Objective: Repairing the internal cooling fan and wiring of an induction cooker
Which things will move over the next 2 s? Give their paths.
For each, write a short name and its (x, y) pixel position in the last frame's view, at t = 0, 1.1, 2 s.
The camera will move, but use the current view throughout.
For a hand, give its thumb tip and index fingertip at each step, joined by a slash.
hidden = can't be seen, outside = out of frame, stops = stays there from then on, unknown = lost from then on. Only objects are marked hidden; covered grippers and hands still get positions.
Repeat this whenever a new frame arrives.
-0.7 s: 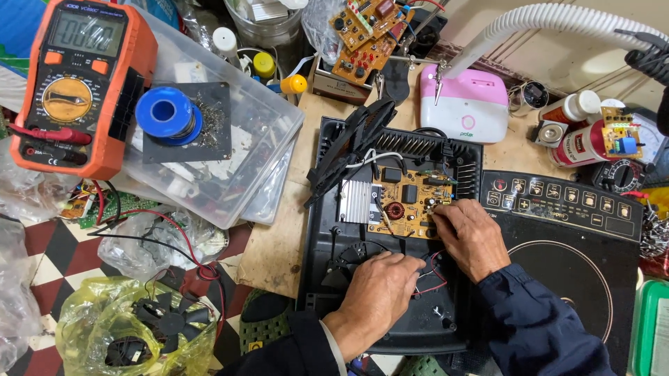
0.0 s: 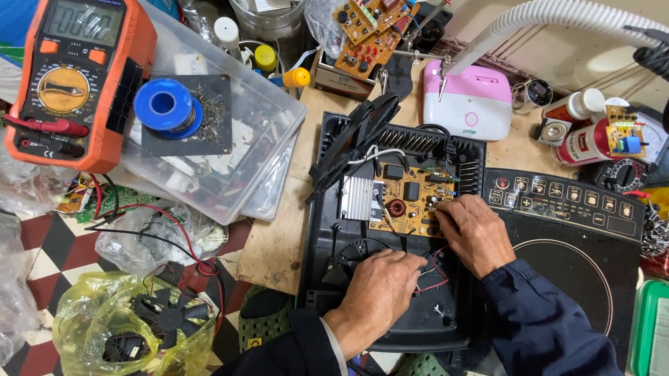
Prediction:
left hand: (419, 272)/(425, 261) (429, 257)/(429, 249) (438, 237)/(427, 210)

